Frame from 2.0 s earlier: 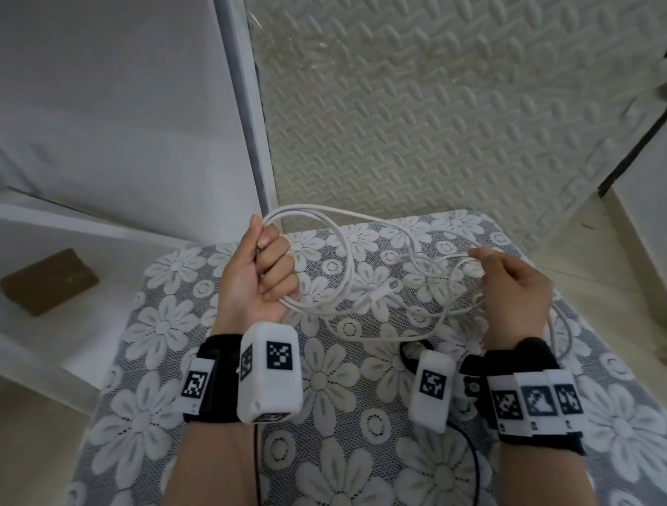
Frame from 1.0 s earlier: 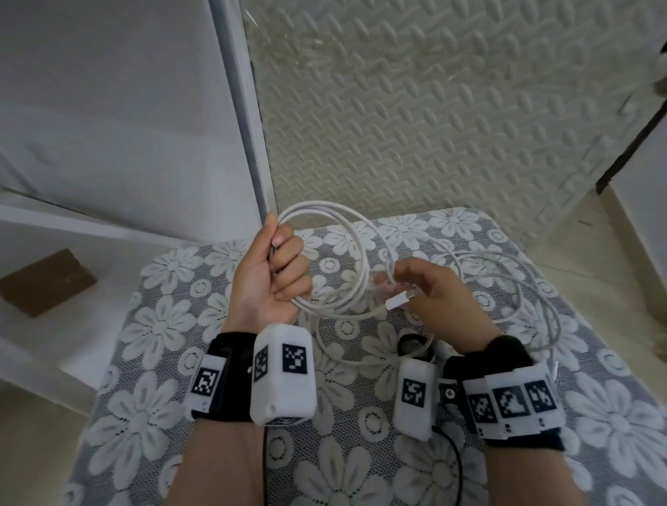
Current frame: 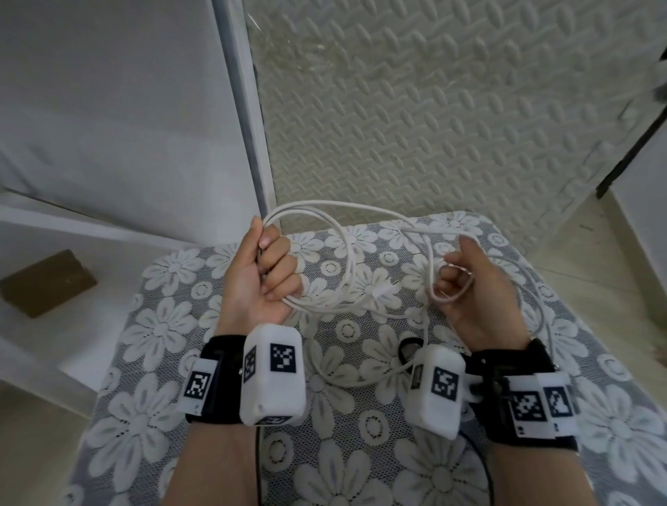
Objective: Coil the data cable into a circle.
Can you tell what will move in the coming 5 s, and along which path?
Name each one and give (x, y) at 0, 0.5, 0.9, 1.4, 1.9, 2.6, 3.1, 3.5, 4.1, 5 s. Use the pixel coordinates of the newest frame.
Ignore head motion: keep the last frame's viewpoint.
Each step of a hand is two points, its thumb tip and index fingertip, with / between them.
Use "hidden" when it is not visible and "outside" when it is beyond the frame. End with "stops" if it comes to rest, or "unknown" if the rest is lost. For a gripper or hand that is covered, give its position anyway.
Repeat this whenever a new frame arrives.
white data cable: (350, 261) (344, 257) (350, 266) (356, 266) (359, 262) (367, 265) (374, 260) (382, 266) (378, 266) (385, 265)
left hand: (259, 218)/(266, 247) (254, 219)/(261, 246) (259, 219)/(264, 248) (266, 219)/(271, 248) (263, 219)/(272, 245) (268, 217)/(279, 244) (284, 218)/(293, 245) (300, 221)/(309, 249) (285, 222)/(294, 251) (290, 221)/(299, 248)
right hand: (458, 237)/(446, 255) (467, 243)/(455, 250) (437, 258)/(446, 229) (472, 257)/(470, 241) (417, 279)/(393, 273) (355, 303)/(348, 324) (380, 278)/(365, 255) (378, 261)/(388, 237) (408, 250)/(414, 246) (413, 246)/(401, 254)

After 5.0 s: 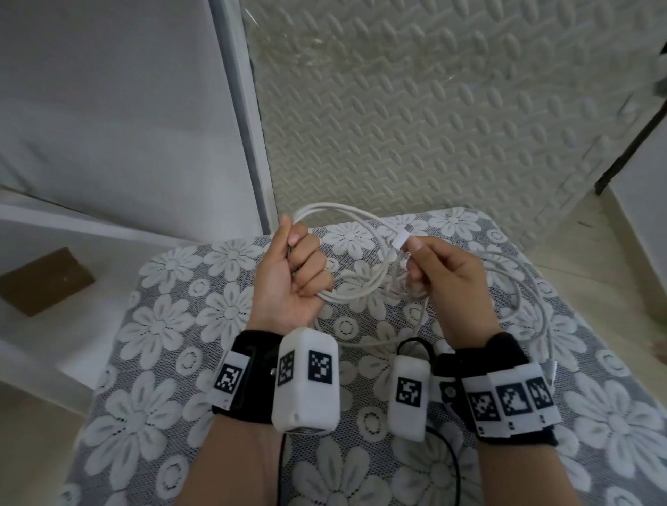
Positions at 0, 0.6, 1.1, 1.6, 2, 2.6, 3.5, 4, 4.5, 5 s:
white data cable: (384, 261) (398, 250) (373, 306) (378, 318) (376, 308) (378, 287) (376, 296) (391, 299) (387, 282) (379, 271)
left hand: (287, 217)/(297, 244) (300, 214)/(310, 241) (336, 231)/(381, 289) (381, 270)/(365, 306) (355, 248)/(336, 282) (325, 220)/(317, 258) (338, 247)/(354, 273) (346, 242)/(343, 273) (315, 225)/(316, 257) (298, 219)/(304, 248)
right hand: (412, 242)/(399, 250) (392, 256)/(375, 239) (394, 279)/(386, 301) (380, 288)/(375, 309) (373, 291)/(368, 288) (383, 274)/(376, 271) (392, 261)/(383, 273) (379, 269)/(367, 266) (397, 271)/(388, 256) (415, 271)/(395, 263)

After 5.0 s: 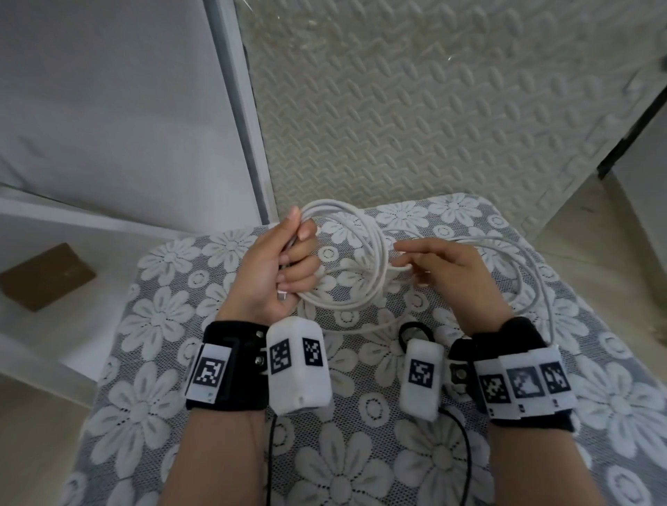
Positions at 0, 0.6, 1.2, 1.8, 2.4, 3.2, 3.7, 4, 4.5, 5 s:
white data cable: (379, 259) (374, 254) (371, 254) (370, 250) (355, 246) (365, 250) (354, 247) (353, 245) (355, 247) (337, 241)
left hand: (296, 207)/(302, 236) (288, 204)/(294, 233) (287, 205)/(293, 234) (280, 201)/(290, 229) (261, 202)/(273, 227) (277, 203)/(284, 231) (263, 203)/(272, 229) (261, 202)/(271, 229) (267, 203)/(275, 229) (246, 202)/(257, 227)
right hand: (416, 258)/(395, 250) (431, 227)/(417, 241) (446, 215)/(428, 231) (431, 244)/(423, 241) (440, 240)/(443, 224) (446, 215)/(473, 191) (507, 206)/(488, 220) (514, 212)/(492, 216) (504, 205)/(495, 209) (456, 222)/(435, 208)

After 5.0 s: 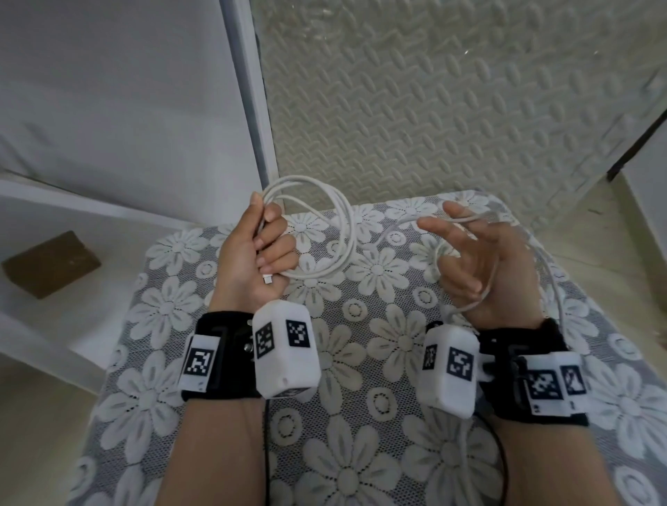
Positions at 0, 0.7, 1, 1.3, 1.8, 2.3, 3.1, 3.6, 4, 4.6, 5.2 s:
white data cable: (349, 235) (364, 239) (367, 240) (406, 250) (410, 255) (406, 265) (400, 277) (396, 285) (398, 263) (394, 284) (391, 281)
left hand: (257, 193)/(269, 218) (276, 194)/(286, 220) (278, 194)/(289, 221) (321, 198)/(329, 228) (330, 198)/(339, 230) (341, 209)/(344, 239) (342, 226)/(358, 246) (349, 217)/(348, 251) (323, 200)/(331, 233) (337, 215)/(358, 255) (340, 214)/(336, 252)
right hand: (470, 218)/(449, 204) (485, 215)/(464, 203) (479, 235)/(468, 227) (473, 233)/(495, 201) (410, 231)/(384, 265) (408, 231)/(398, 240) (403, 229)/(382, 238) (392, 237)/(373, 228) (388, 256)/(379, 239) (382, 255)/(373, 262) (367, 271)/(367, 262)

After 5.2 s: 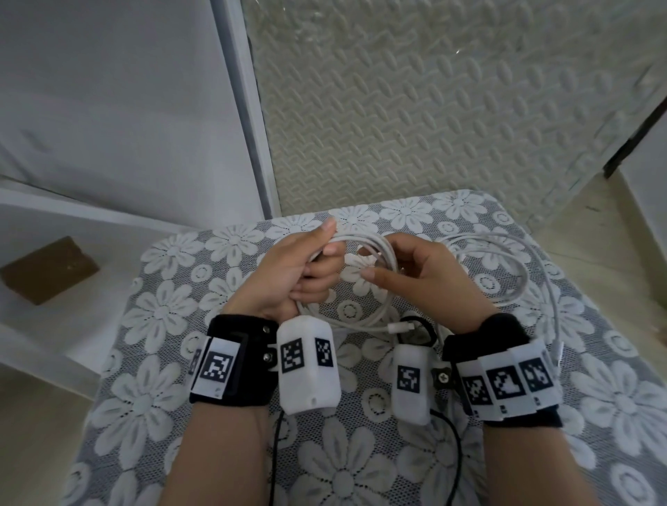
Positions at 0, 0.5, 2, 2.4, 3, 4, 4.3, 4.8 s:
white data cable: (384, 282) (384, 275) (386, 297) (394, 279) (368, 252) (354, 243) (358, 243) (367, 248)
left hand: (331, 216)/(328, 254) (324, 216)/(323, 251) (353, 231)/(339, 268) (326, 216)/(319, 251) (271, 195)/(273, 230) (257, 194)/(263, 227) (259, 193)/(266, 228) (273, 197)/(279, 229)
right hand: (360, 272)/(360, 263) (382, 254)/(384, 219) (376, 252)/(360, 248) (444, 203)/(373, 228) (401, 249)/(398, 229) (422, 240)/(419, 229) (460, 208)/(469, 196) (403, 256)/(395, 222)

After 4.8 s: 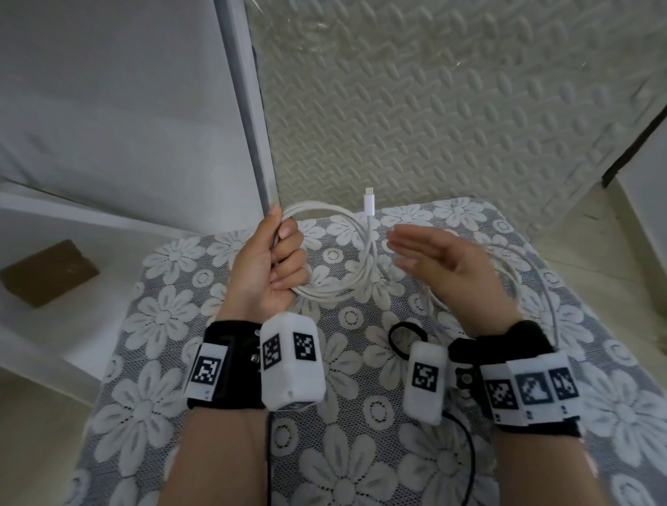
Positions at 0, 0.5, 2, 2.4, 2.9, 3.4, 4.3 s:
white data cable: (369, 256) (379, 250) (394, 298) (399, 301) (393, 274) (395, 277) (400, 262)
left hand: (276, 204)/(282, 236) (286, 203)/(292, 232) (356, 230)/(349, 266) (365, 222)/(365, 266) (336, 216)/(339, 238) (335, 239)/(360, 255) (323, 211)/(329, 234)
right hand: (404, 264)/(397, 230) (411, 236)/(394, 228) (383, 255)/(386, 283) (382, 256)/(387, 282) (385, 254)/(381, 253) (397, 243)/(383, 241) (398, 252)/(389, 235)

